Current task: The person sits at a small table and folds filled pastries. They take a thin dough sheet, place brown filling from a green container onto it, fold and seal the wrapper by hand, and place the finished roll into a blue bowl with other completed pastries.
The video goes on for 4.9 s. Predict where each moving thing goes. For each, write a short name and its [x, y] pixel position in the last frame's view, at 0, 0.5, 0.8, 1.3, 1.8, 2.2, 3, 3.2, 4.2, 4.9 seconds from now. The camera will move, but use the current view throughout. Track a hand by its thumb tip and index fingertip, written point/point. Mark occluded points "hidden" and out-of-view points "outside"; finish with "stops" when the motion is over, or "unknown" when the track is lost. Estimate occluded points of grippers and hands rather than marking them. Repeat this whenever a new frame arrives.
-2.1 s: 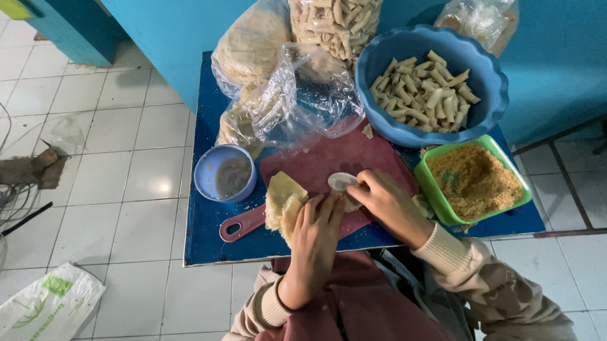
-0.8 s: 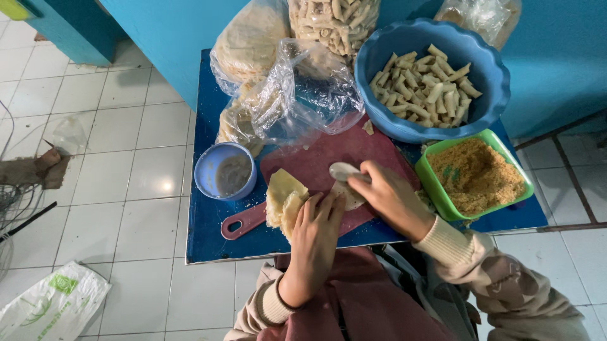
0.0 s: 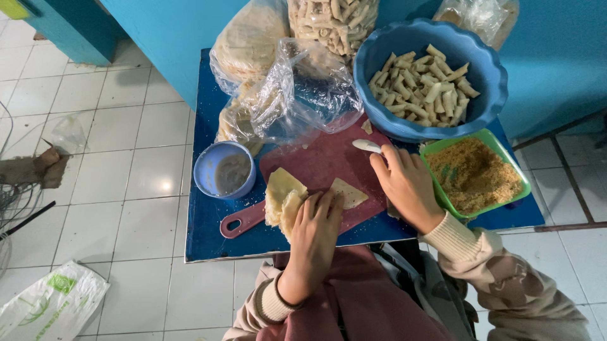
white plastic spoon: [376, 149] [373, 167] stops
left hand: [331, 224]/[338, 192] [332, 223]/[338, 194] [329, 221]/[337, 197] [333, 205]/[323, 200] [328, 210]/[321, 201] [326, 204]/[320, 200] [335, 218]/[340, 200] [335, 220]/[344, 201] [341, 217]/[342, 210] [342, 206]/[338, 201]
right hand: [380, 168]/[375, 158] [449, 175]/[455, 174] [454, 195]/[457, 194] [464, 179]/[466, 180] [342, 198]/[345, 193] [343, 206]/[341, 196] [360, 206]/[364, 199] [358, 207]/[361, 200] [355, 227]/[349, 209] [345, 204]/[348, 198]

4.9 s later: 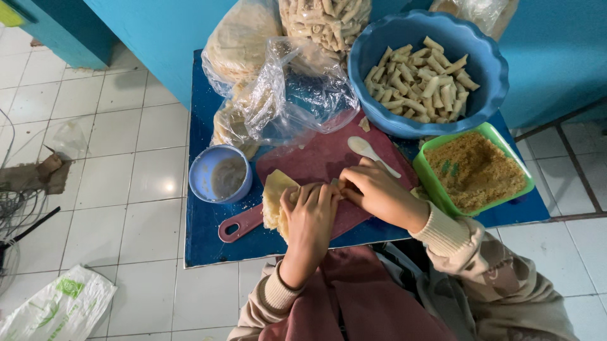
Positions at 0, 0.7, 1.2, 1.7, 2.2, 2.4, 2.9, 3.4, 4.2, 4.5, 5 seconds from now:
thin dough wrapper: [337, 188] [340, 190] [338, 185] [336, 182] [342, 176] [416, 95] [435, 91] stops
stack of dough sheets: [278, 198] [278, 198] [278, 198] [278, 198] [283, 200] [284, 200] [293, 200] [284, 201] stops
left hand: [338, 196]/[334, 191] [339, 200]/[332, 186] [329, 204]/[332, 185] [305, 203]/[306, 174] [295, 215]/[291, 198] [297, 212]/[295, 198] [290, 200]/[282, 194] [276, 201]/[275, 190] [290, 207]/[285, 202] [288, 207]/[284, 205] [292, 212]/[289, 207]
right hand: [342, 194]/[344, 188] [354, 198]/[345, 185] [351, 193]/[345, 181] [345, 192]/[335, 175] [341, 177]/[341, 172] [418, 121]/[420, 90] [313, 207]/[306, 184] [300, 221]/[298, 204] [308, 201]/[304, 191] [307, 209]/[303, 199] [314, 209]/[309, 202]

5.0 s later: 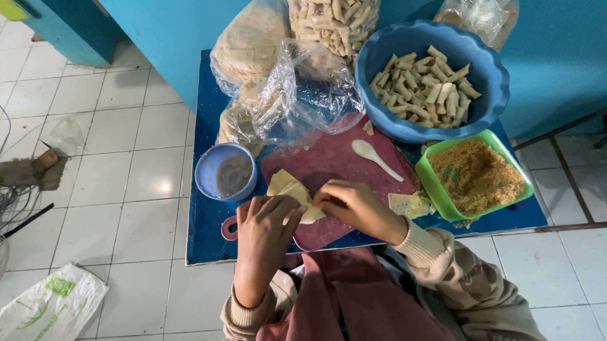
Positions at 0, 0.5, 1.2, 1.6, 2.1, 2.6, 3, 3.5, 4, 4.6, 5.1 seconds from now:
thin dough wrapper: hidden hidden hidden hidden hidden hidden hidden [318, 195] [318, 200] [325, 203] [328, 206]
left hand: [301, 210]/[297, 205] [315, 217]/[310, 202] [307, 213]/[306, 203] [313, 217]/[309, 200] [302, 217]/[307, 205] [292, 207]/[284, 190] [296, 205]/[294, 194] [320, 212]/[316, 201] [323, 216]/[315, 201] [327, 220]/[321, 208] [324, 219]/[323, 212]
right hand: [322, 208]/[317, 201] [320, 219]/[318, 205] [326, 208]/[321, 199] [317, 217]/[316, 207] [318, 217]/[317, 204] [323, 212]/[318, 199] [323, 210]/[321, 198] [333, 210]/[333, 199] [335, 210]/[333, 202] [335, 211]/[339, 202] [335, 214]/[339, 208]

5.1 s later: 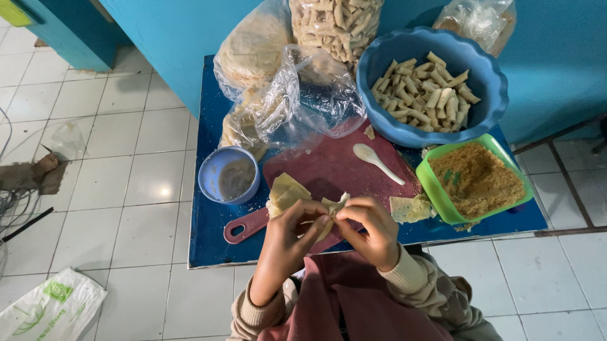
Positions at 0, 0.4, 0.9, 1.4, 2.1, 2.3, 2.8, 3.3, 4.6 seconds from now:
white plastic spoon: [376, 161] [376, 161] [376, 161] [376, 161] [364, 168] [357, 177] [365, 168] [382, 163] [389, 165]
thin dough wrapper: [330, 208] [326, 223] [324, 220] [356, 221] [355, 187] [352, 190] [352, 188] [354, 186] [353, 193]
stack of dough sheets: [286, 195] [286, 195] [286, 195] [297, 204] [287, 201] stops
left hand: [326, 220]/[325, 214] [324, 223]/[323, 217] [314, 211]/[312, 207] [285, 194]/[279, 190] [347, 211]/[349, 189] [346, 214]/[347, 195] [345, 215]/[346, 195] [346, 214]/[348, 196] [332, 201]/[321, 194]
right hand: [337, 216]/[341, 210] [335, 223]/[338, 218] [334, 225]/[339, 226] [367, 209]/[360, 199] [374, 176]/[368, 162] [380, 192]/[362, 176] [381, 186]/[365, 172] [389, 185]/[381, 171] [421, 174]/[428, 183]

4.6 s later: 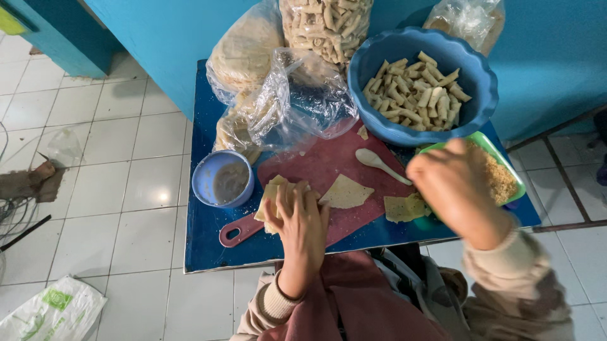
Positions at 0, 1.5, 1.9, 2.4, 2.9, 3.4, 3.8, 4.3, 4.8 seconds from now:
thin dough wrapper: [346, 193] [349, 192] [348, 191] [346, 188] [346, 186] [344, 187] [344, 186] [346, 183] [345, 180]
left hand: [325, 203]/[313, 196] [342, 197]/[343, 192] [343, 199]/[340, 188] [346, 202]/[340, 192] [343, 195]/[339, 190] [340, 190]/[334, 181] [342, 199]/[342, 178] [336, 197]/[342, 182] [335, 197]/[338, 167]
right hand: [413, 173]/[419, 181] [362, 196]/[366, 187] [356, 197]/[356, 182] [353, 208]/[349, 197] [352, 206]/[349, 192] [351, 194]/[354, 184] [356, 201]/[350, 186] [356, 193]/[354, 181] [354, 198]/[347, 174]

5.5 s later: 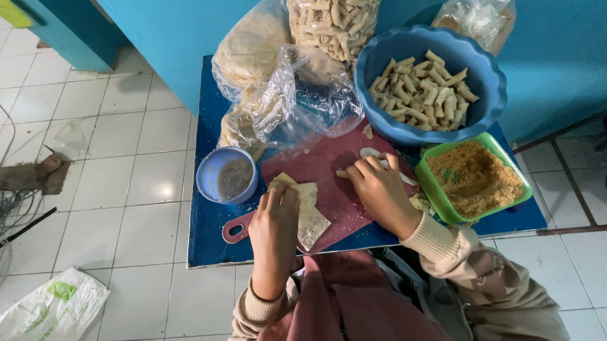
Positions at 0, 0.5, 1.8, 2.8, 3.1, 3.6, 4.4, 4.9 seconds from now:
white plastic spoon: [381, 162] [381, 162] [375, 160] [366, 174] [363, 175] [362, 164] [370, 158] [375, 161]
thin dough wrapper: [345, 173] [436, 106] hidden hidden hidden hidden hidden hidden
thin dough wrapper: [303, 196] [301, 191] [350, 189] stops
stack of dough sheets: [296, 210] [282, 197] stops
left hand: [291, 203]/[291, 196] [287, 189]/[284, 182] [335, 209]/[338, 188] [338, 209]/[344, 190] [340, 207]/[344, 190] stops
right hand: [352, 182]/[350, 174] [379, 166]/[370, 151] [382, 172]/[377, 153] [371, 186]/[363, 177] [383, 192]/[361, 175] [370, 176]/[360, 164] [380, 172]/[371, 160] [435, 171]/[438, 168]

